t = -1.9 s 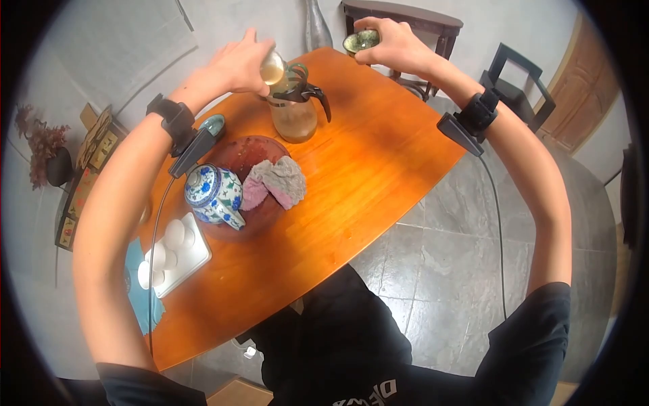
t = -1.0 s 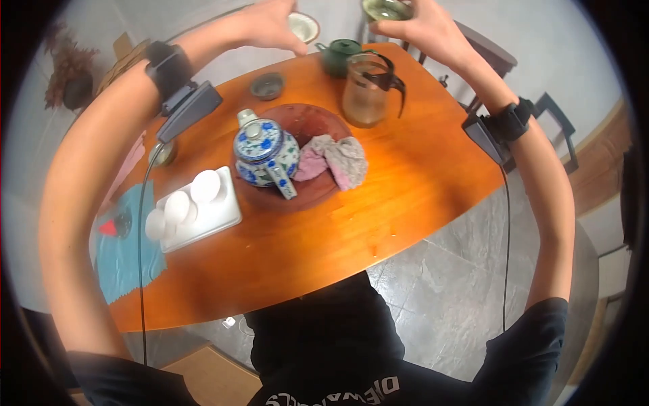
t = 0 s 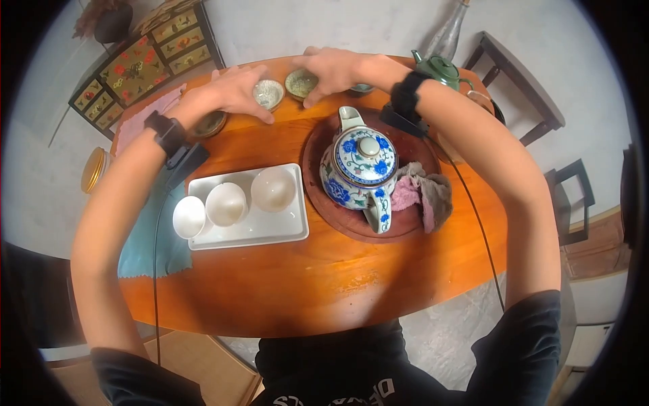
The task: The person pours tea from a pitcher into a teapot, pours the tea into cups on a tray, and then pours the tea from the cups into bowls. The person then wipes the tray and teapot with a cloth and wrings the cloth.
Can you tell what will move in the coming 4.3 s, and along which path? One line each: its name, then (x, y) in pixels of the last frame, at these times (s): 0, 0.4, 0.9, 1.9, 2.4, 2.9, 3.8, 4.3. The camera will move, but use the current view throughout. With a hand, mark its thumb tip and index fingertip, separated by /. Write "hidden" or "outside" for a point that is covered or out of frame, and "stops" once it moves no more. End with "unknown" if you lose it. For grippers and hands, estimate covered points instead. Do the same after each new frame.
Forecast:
pink and grey cloth: (422, 195) (406, 189) (431, 243) (395, 288) (340, 310) (316, 305) (313, 214) (311, 200)
left hand: (265, 121)/(265, 73) (282, 213)/(306, 155) (421, 271)/(458, 214) (405, 294)/(425, 272) (349, 315)/(351, 276) (260, 280)/(265, 284) (269, 219)/(271, 170) (272, 214)/(265, 175)
right hand: (309, 102)/(295, 70) (421, 207)/(423, 181) (454, 226)/(448, 226) (424, 308)/(448, 268) (351, 296)/(355, 281) (314, 320)/(311, 285) (299, 217)/(278, 202) (299, 205)/(291, 201)

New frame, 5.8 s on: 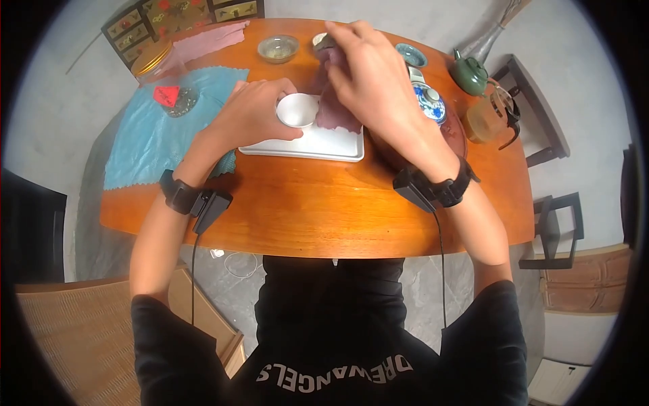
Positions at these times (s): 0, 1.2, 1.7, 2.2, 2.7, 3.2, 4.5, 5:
pink and grey cloth: (333, 96) (278, 129) (271, 50) (290, 9) (322, 45) (373, 45) (404, 53) (403, 53)
left hand: (295, 134)/(291, 101) (251, 135)/(250, 105) (244, 139)/(236, 71) (236, 74)/(261, 30) (262, 68)/(289, 33) (334, 45)/(342, 16) (398, 68)/(403, 32) (398, 65)/(410, 36)
right hand: (341, 54)/(330, 29) (271, 118)/(257, 123) (277, 46)/(273, 43) (290, 11)/(291, 14) (333, 53)/(323, 45) (378, 51)/(373, 40) (410, 59)/(406, 55) (405, 60)/(400, 54)

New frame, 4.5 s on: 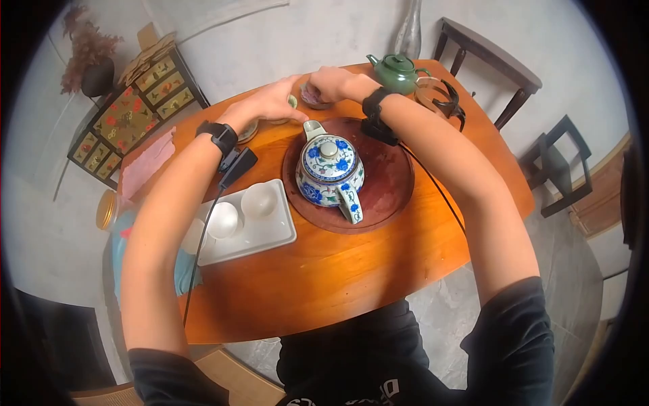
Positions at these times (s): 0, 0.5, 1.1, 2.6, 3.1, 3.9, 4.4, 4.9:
pink and grey cloth: (312, 94) (313, 94) (329, 119) (378, 167) (327, 183) (453, 175) (434, 195) (306, 291)
blue and white floral teapot: (330, 171) (330, 171) (330, 171) (271, 252) (283, 249) (342, 187) stops
left hand: (306, 119)/(300, 74) (305, 116)/(306, 77) (342, 247)/(337, 207) (305, 321)/(305, 312) (309, 318)/(308, 310) (345, 240)/(351, 232) (334, 235)/(333, 216) (258, 322)/(258, 311)
right hand: (321, 98)/(316, 94) (316, 101)/(311, 96) (333, 122)/(328, 127) (369, 190)/(365, 158) (346, 188)/(330, 180) (465, 184)/(466, 165) (448, 217)/(441, 203) (319, 311)/(313, 294)

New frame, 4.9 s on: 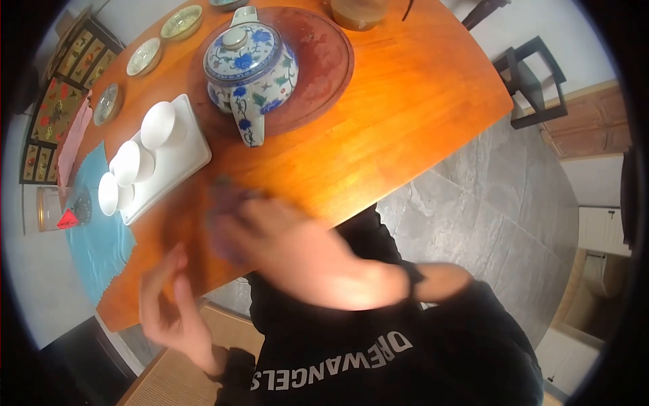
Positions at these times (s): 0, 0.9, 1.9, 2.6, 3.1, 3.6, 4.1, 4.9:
pink and grey cloth: (231, 221) (166, 273) (324, 79) (342, 87) (372, 110) (387, 117) (390, 83) (347, 156)
left hand: (176, 278)/(173, 264) (148, 282)/(152, 276) (167, 266)/(172, 262) (170, 273)/(173, 267) (170, 277)/(174, 268) (168, 276)/(173, 268) (180, 255)/(180, 242) (311, 182)/(313, 157)
right hand: (255, 244)/(241, 223) (200, 290)/(186, 284) (328, 104)/(332, 59) (345, 106)/(349, 67) (368, 125)/(376, 112) (382, 131)/(383, 96) (419, 54)/(400, 36) (401, 183)/(376, 150)

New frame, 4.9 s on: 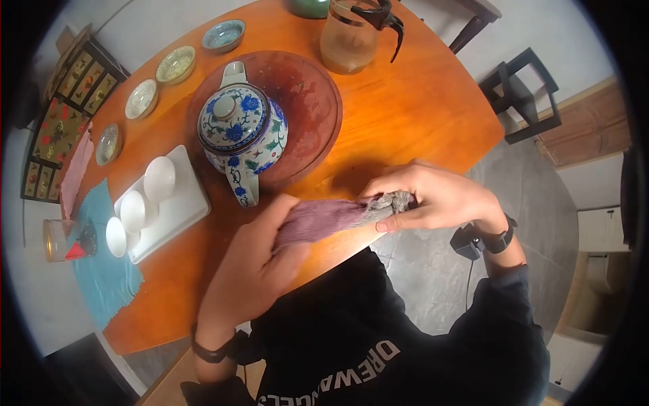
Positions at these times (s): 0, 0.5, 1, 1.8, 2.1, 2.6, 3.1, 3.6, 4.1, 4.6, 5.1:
pink and grey cloth: (335, 216) (290, 222) (307, 152) (377, 268) (368, 195) (460, 4) (475, 19) outside outside outside outside
left hand: (303, 244)/(304, 220) (232, 232)/(220, 182) (267, 97)/(284, 78) (355, 272)/(397, 235) (325, 217)/(358, 168) (377, 13)/outside outside outside outside outside outside
right hand: (384, 238)/(362, 206) (389, 222)/(362, 160) (323, 235)/(291, 233) (393, 303)/(411, 311) (379, 229)/(361, 167) (453, 9)/(473, 36) outside/(495, 19) outside outside outside outside

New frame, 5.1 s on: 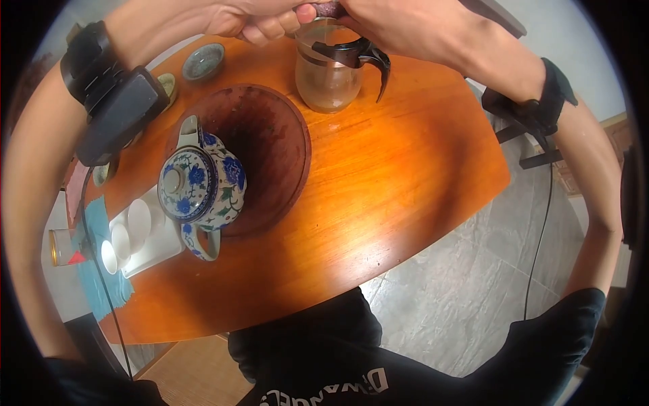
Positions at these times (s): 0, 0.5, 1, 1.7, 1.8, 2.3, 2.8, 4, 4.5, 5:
pink and grey cloth: (327, 9) outside (444, 172) (388, 343) (378, 298) (398, 7) outside outside (381, 19) outside
left hand: outside/(304, 12) outside (357, 129)/(466, 172) (327, 311)/(360, 301) (305, 263)/(283, 244) outside/(312, 14) outside/(290, 5) outside (372, 28)/(448, 30) outside
right hand: (373, 17)/(390, 15) outside/(368, 1) (409, 138)/(421, 206) (404, 326)/(351, 377) (419, 279)/(404, 334) (441, 10)/(456, 54) (366, 1)/(388, 12) outside (422, 12)/(477, 105) outside/(402, 35)

